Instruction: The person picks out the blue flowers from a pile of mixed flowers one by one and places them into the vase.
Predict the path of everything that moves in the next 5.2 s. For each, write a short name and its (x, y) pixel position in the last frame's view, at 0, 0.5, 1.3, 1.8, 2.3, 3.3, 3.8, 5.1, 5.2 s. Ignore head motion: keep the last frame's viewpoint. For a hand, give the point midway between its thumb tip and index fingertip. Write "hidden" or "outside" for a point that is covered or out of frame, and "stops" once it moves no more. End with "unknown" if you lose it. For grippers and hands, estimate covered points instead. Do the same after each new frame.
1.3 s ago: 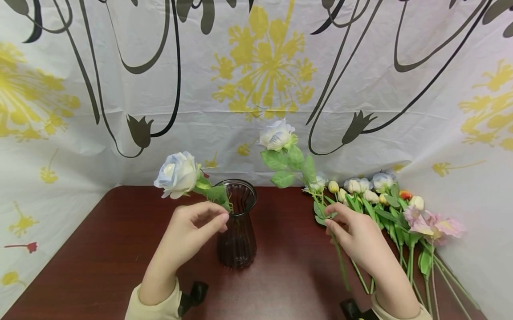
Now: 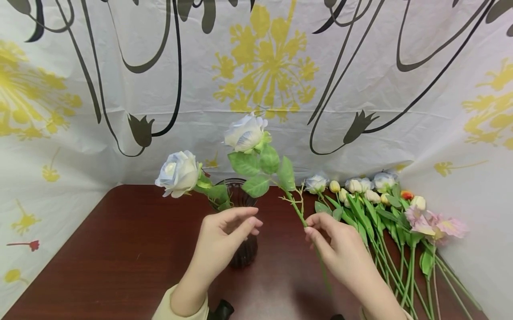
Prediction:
pale blue rose: (274, 180) (256, 187) (243, 194) (243, 195) (238, 192) (204, 183) (180, 178) (123, 175) (120, 175)
left hand: (262, 216) (276, 223) (279, 228) (278, 227) (273, 223) (245, 206) (223, 196) (173, 186) (171, 185)
right hand: (311, 230) (301, 237) (290, 244) (287, 246) (284, 248) (276, 250) (272, 246) (254, 239) (252, 239)

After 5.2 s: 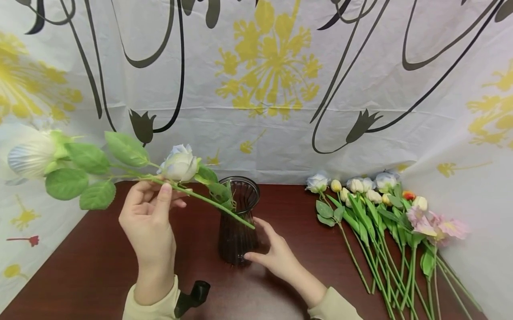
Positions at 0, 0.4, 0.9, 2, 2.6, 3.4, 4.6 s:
pale blue rose: (122, 171) (104, 175) (87, 182) (122, 177) (151, 176) (186, 169) (194, 179)
left hand: (173, 182) (161, 181) (142, 180) (183, 182) (204, 186) (223, 191) (231, 198)

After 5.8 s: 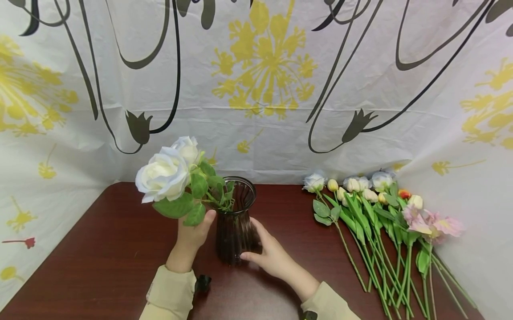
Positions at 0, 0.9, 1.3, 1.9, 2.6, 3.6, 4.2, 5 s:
left hand: (212, 198) (235, 208) (236, 209) (235, 207) stops
right hand: (249, 235) (249, 235) (248, 234) (252, 235) (271, 233) (326, 214) (341, 220) (345, 232)

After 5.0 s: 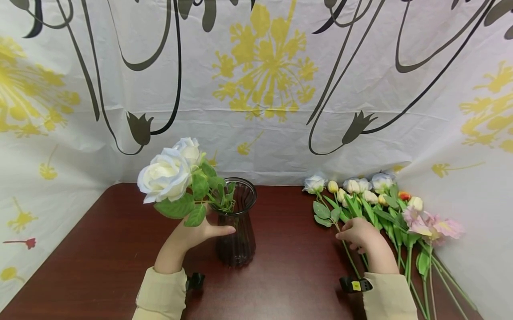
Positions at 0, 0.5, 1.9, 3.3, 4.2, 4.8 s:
pale blue rose: (330, 214) (331, 215) (335, 213) (337, 196) (332, 181) (324, 178)
right hand: (345, 234) (346, 239) (351, 238) (350, 221) (342, 213) (332, 214)

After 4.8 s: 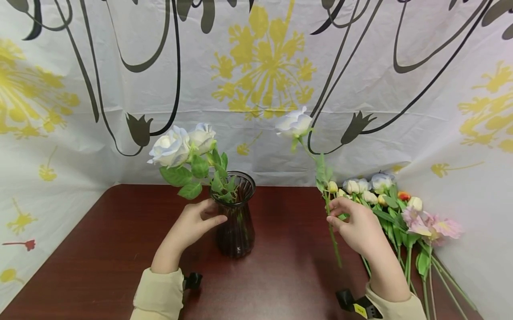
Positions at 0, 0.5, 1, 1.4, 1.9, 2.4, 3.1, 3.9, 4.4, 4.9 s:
pale blue rose: (322, 178) (313, 179) (298, 184) (282, 189) (266, 198) (248, 207) (241, 211) (241, 211) (237, 211) (226, 209)
left hand: (230, 211) (225, 213) (221, 205) (224, 203) (232, 201) (239, 202) (239, 203) (238, 205) (237, 206) (228, 201)
right hand: (331, 214) (322, 216) (311, 224) (300, 231) (291, 239) (280, 246) (275, 250) stops

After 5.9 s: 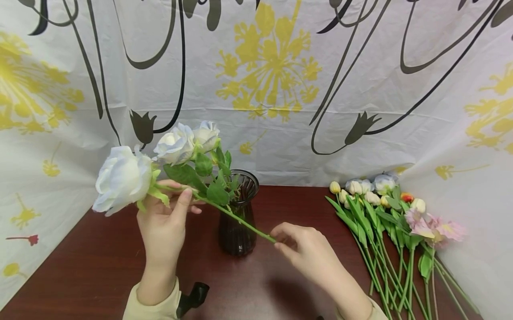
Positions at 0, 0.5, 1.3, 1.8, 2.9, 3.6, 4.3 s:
pale blue rose: (192, 196) (177, 191) (154, 189) (144, 189) (125, 190) (112, 190) (128, 189)
left hand: (190, 187) (173, 184) (152, 182) (141, 182) (114, 183) (97, 186) (125, 183)
right hand: (277, 243) (278, 237) (266, 225) (254, 224) (248, 218) stops

